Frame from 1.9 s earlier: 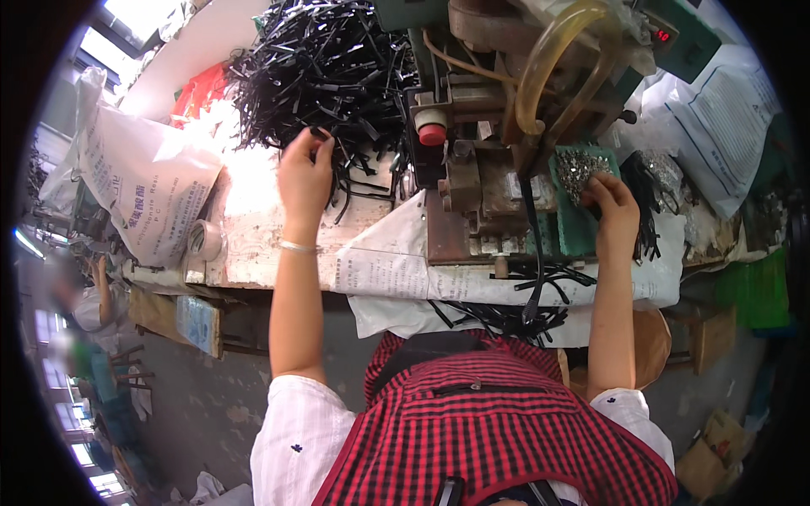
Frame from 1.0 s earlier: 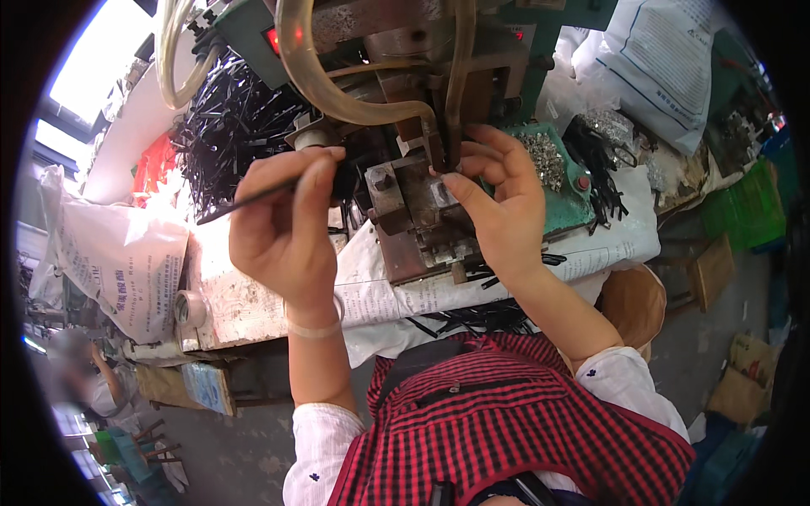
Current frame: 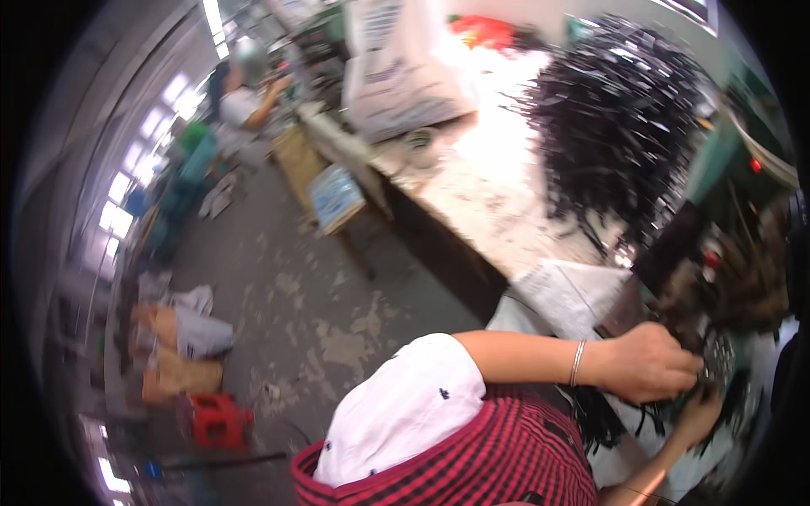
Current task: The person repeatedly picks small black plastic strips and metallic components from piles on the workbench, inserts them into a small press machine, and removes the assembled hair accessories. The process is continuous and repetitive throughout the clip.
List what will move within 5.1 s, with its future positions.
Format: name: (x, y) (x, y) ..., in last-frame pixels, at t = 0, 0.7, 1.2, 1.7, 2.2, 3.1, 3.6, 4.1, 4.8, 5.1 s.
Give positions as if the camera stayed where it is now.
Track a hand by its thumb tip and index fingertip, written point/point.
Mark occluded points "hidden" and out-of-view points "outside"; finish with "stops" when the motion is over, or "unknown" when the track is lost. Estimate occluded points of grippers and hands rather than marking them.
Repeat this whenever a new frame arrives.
black plastic strip: hidden hidden (581, 211) (580, 211) (687, 200) (690, 344) (684, 356) (688, 343) stops
black plastic strip: hidden hidden hidden hidden hidden hidden hidden hidden (548, 186) (568, 202)
left hand: (673, 393)/(681, 383) (562, 198)/(560, 195) (577, 200)/(569, 197) (580, 195)/(587, 201) (698, 210)/(700, 194) (672, 348)/(679, 347) (667, 354)/(681, 351) (506, 192)/(512, 189) (570, 189)/(569, 184) (604, 208)/(599, 210)
right hand: (702, 385)/(707, 382) (723, 337)/(728, 327) (717, 371)/(722, 360) (703, 299)/(725, 287) (698, 294)/(727, 271) (729, 351)/(735, 335) (696, 365)/(703, 359) (709, 356)/(714, 344) (707, 394)/(712, 388) (707, 299)/(722, 291)

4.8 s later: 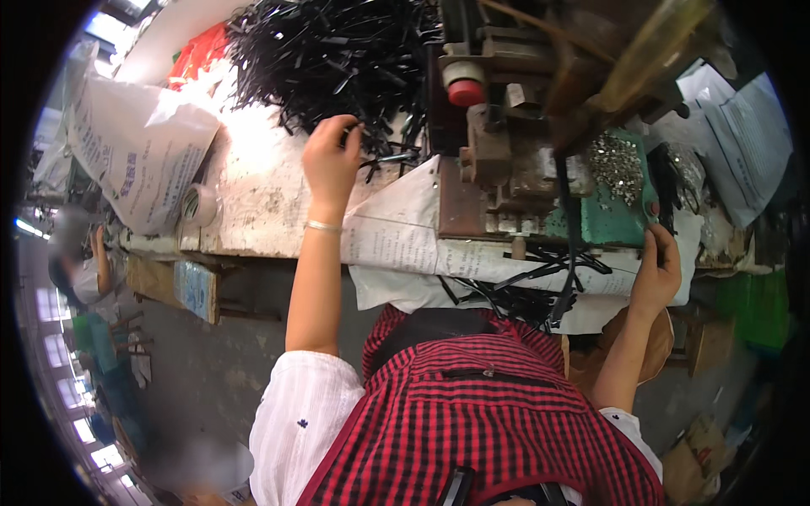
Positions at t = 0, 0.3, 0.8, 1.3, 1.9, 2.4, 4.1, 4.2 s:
black plastic strip: (347, 134) (369, 137) (331, 145) (531, 224) (566, 220) (566, 220) hidden hidden
black plastic strip: hidden hidden hidden hidden hidden (363, 156) (373, 65) (359, 68)
left hand: (357, 127)/(354, 122) (394, 123)/(391, 128) (479, 109)/(475, 95) (571, 222)/(569, 216) (435, 144)/(400, 106) (380, 165)/(377, 152) (440, 68)/(423, 47) (449, 65)/(432, 43)
right hand: (649, 233)/(652, 224) (577, 146)/(592, 127) (566, 197)/(602, 121) (624, 212)/(631, 195) (625, 196)/(626, 192) (608, 174)/(608, 161) (556, 155)/(587, 103) (558, 154)/(587, 101)

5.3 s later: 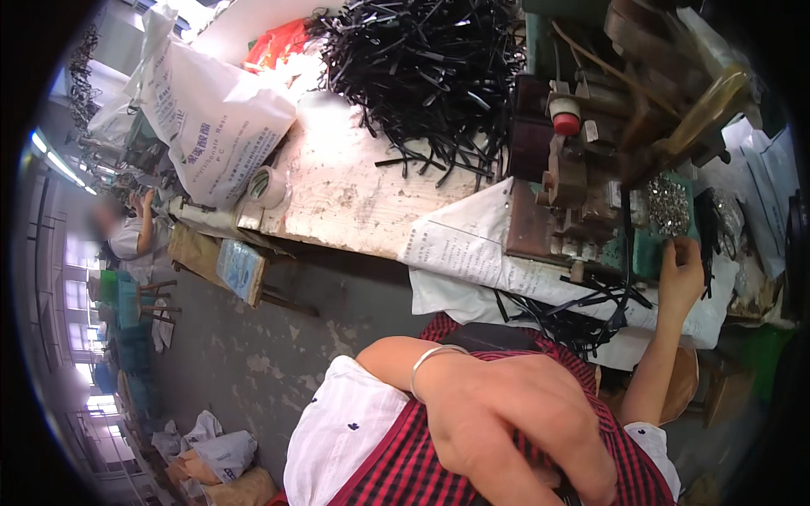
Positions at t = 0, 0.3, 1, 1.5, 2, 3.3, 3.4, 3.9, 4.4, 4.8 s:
black plastic strip: hidden hidden hidden (408, 149) (547, 249) hidden hidden hidden (614, 250) hidden
black plastic strip: hidden hidden hidden hidden hidden hidden hidden (491, 139) (433, 147) (478, 185)
left hand: (548, 467)/(548, 499) (503, 220)/(506, 203) (400, 162)/(404, 155) (420, 153)/(417, 144) (602, 223)/(609, 216) (471, 164)/(470, 162) (464, 159)/(466, 154) (456, 145)/(458, 134) (493, 134)/(492, 127) (585, 180)/(576, 162)
right hand: (673, 244)/(676, 244) (674, 247)/(676, 237) (679, 251)/(677, 242) (627, 188)/(651, 168) (638, 219)/(656, 172) (671, 213)/(673, 201) (671, 213)/(673, 200) (691, 248)/(694, 236) (628, 185)/(653, 160) (616, 189)/(644, 151)

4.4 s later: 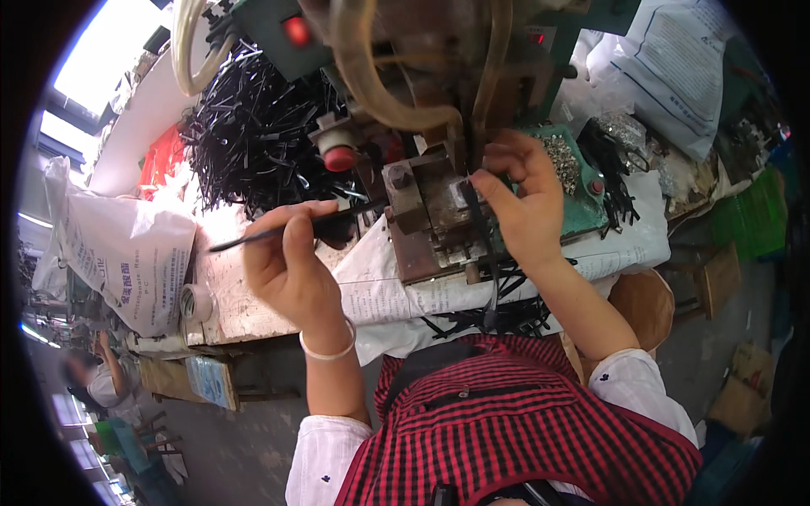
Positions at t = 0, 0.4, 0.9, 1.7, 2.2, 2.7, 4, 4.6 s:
black plastic strip: (294, 228) (337, 247) (363, 248) (497, 231) (507, 229) (507, 229) hidden hidden
black plastic strip: hidden hidden hidden hidden hidden (252, 223) (488, 244) (488, 244)
left hand: (306, 214)/(305, 207) (381, 223)/(359, 216) (412, 221)/(408, 218) (487, 256)/(493, 245) (281, 231)/(285, 220) (260, 220)/(258, 222) (497, 256)/(493, 247) (454, 272)/(451, 260)
right hand: (472, 179)/(491, 139) (458, 190)/(475, 136) (474, 220)/(485, 146) (559, 203)/(563, 197) (562, 188)/(562, 182) (572, 194)/(570, 184) (545, 160)/(551, 117) (566, 199)/(572, 197)

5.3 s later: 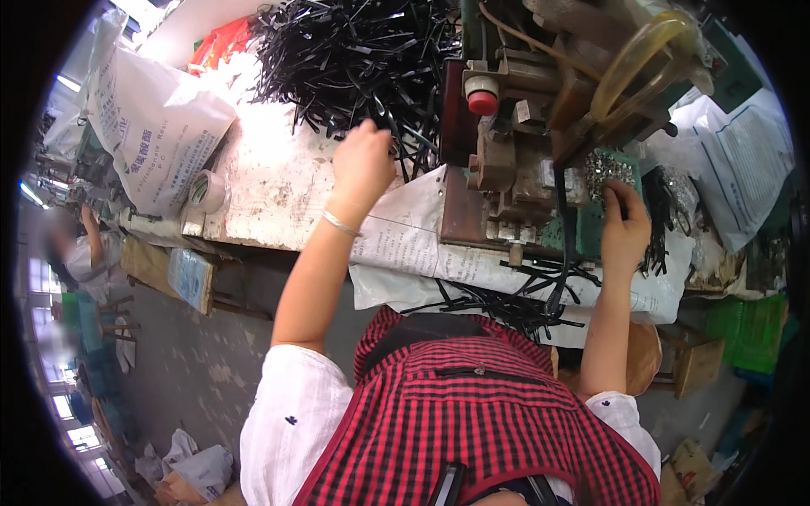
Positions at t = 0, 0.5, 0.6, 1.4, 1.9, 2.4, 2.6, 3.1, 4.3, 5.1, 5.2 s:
black plastic strip: (386, 142) (369, 131) (384, 116) (560, 230) (561, 232) (558, 232) (558, 232) (558, 232) hidden hidden hidden
black plastic strip: hidden hidden hidden hidden hidden hidden hidden (354, 123) (424, 72) (553, 238) (559, 233)
left hand: (384, 147)/(385, 145) (393, 128)/(390, 130) (407, 123)/(404, 124) (555, 246)/(556, 240) (558, 234)/(566, 228) (392, 151)/(410, 138) (379, 146)/(391, 136) (362, 120)/(356, 120) (470, 83)/(461, 64) (532, 255)/(546, 242) (479, 243)/(486, 228)
right hand: (609, 195)/(610, 187) (621, 208)/(622, 196) (600, 174)/(605, 163) (575, 196)/(595, 140) (603, 225)/(610, 215) (615, 213)/(618, 206) (608, 226)/(609, 220) (613, 230)/(617, 224) (562, 178)/(594, 135) (607, 227)/(613, 222) (611, 229)/(615, 224)

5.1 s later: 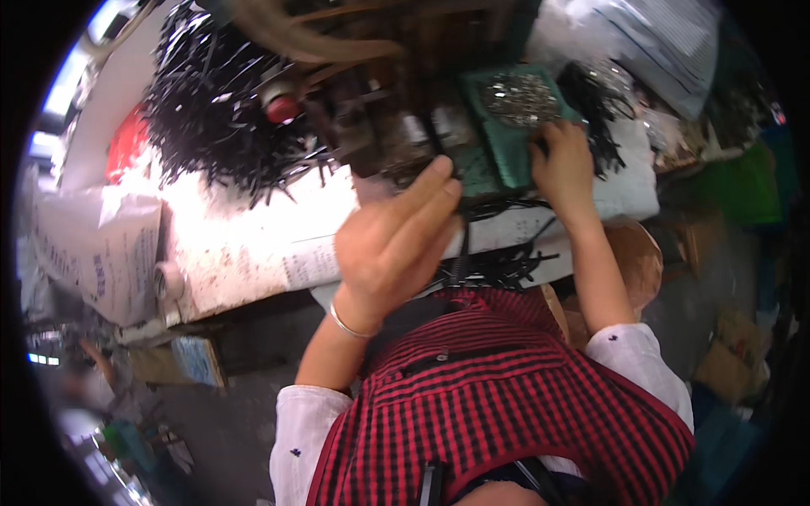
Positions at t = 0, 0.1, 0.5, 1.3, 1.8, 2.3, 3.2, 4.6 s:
black plastic strip: hidden hidden (284, 166) (234, 163) (229, 179) (454, 176) (455, 184) (455, 184)
black plastic strip: hidden hidden hidden hidden hidden hidden (276, 179) (247, 178)
left hand: (443, 216)/(444, 198) (386, 227)/(379, 212) (280, 169)/(281, 166) (250, 159)/(255, 158) (248, 168)/(245, 159) (448, 180)/(459, 173) (300, 190)/(307, 173) (241, 165)/(245, 160)
right hand: (537, 146)/(540, 138) (541, 146)/(544, 140) (526, 128)/(522, 119) (517, 136)/(515, 120) (434, 112)/(456, 74) (525, 134)/(510, 116) (544, 129)/(543, 117) (439, 113)/(457, 74)

